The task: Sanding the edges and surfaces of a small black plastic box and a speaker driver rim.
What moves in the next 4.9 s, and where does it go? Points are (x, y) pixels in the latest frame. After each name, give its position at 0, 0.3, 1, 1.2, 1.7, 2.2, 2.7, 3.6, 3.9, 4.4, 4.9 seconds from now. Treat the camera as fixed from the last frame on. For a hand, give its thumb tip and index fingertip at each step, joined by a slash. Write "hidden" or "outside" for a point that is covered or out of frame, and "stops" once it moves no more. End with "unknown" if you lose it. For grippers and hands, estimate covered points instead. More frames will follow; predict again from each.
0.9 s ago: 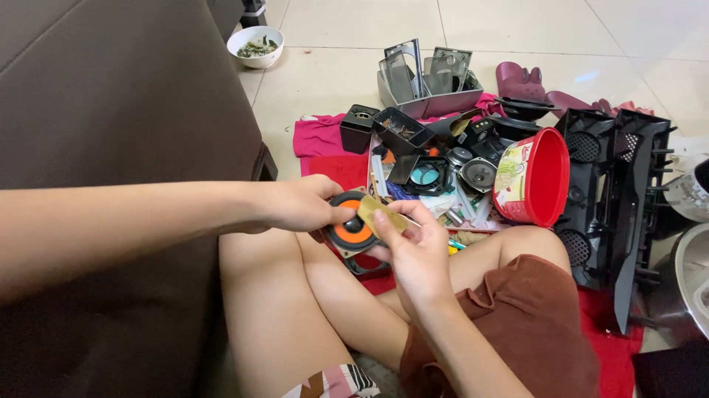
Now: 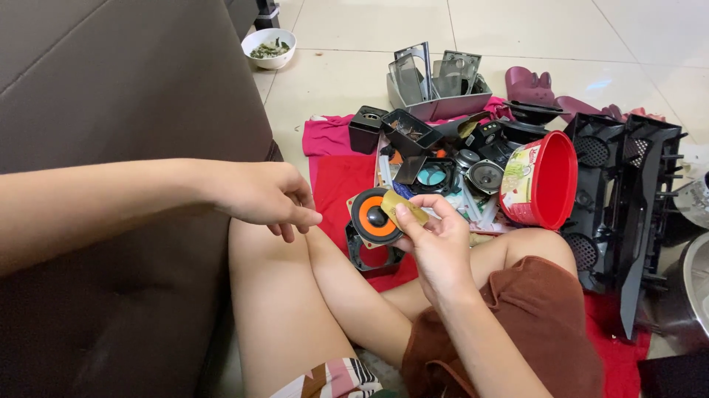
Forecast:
orange and black speaker driver: (377, 217) (377, 218) (351, 229) (343, 235) (335, 243) (358, 221) (349, 228) (346, 259) (361, 234) (349, 238) (345, 250)
yellowish sandpaper piece: (402, 208) (403, 209) (378, 218) (369, 224) (360, 231) (382, 221) (373, 221) (362, 238) (387, 223) (373, 228) (368, 237)
left hand: (310, 220)/(303, 220) (312, 220)/(307, 226) (341, 217)/(329, 229) (334, 222)/(325, 232) (325, 228)/(322, 241) (343, 222)/(333, 233) (332, 226)/(328, 240) (331, 249)/(321, 260) (341, 240)/(331, 243) (333, 234)/(332, 233) (325, 241)/(314, 224)
right hand: (400, 204)/(408, 200) (401, 207)/(408, 203) (376, 216)/(383, 211) (368, 221)/(375, 216) (358, 227)/(364, 223) (380, 218)/(388, 217) (373, 219)/(381, 214) (360, 238)/(366, 229) (386, 221)/(392, 219) (371, 225)/(378, 223) (363, 235)/(370, 228)

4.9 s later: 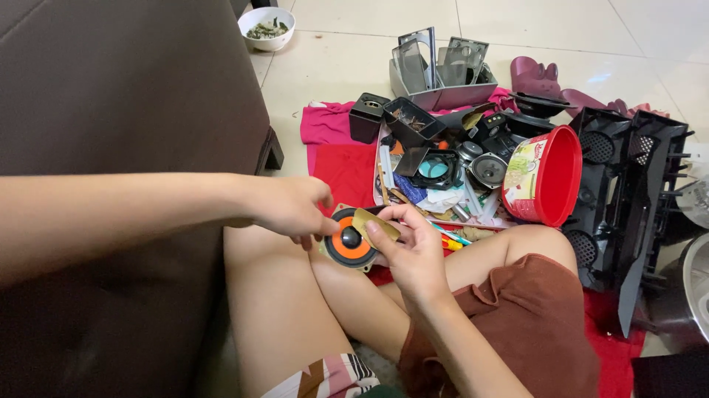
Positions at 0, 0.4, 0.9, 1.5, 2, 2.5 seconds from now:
orange and black speaker driver: (351, 238) (378, 219) (375, 219) (361, 220) (345, 225) (342, 231)
yellowish sandpaper piece: (374, 224) (403, 210) (400, 210) (397, 210) (388, 214) (378, 221)
left hand: (331, 227)/(320, 210) (305, 215)/(299, 205) (327, 209)/(316, 208) (350, 212)/(343, 218) (339, 212)/(330, 222) (332, 221)/(322, 227)
right hand: (370, 223)/(377, 216) (401, 209)/(409, 204) (399, 209)/(407, 203) (394, 204)/(401, 200) (382, 210)/(389, 204) (376, 227)/(383, 216)

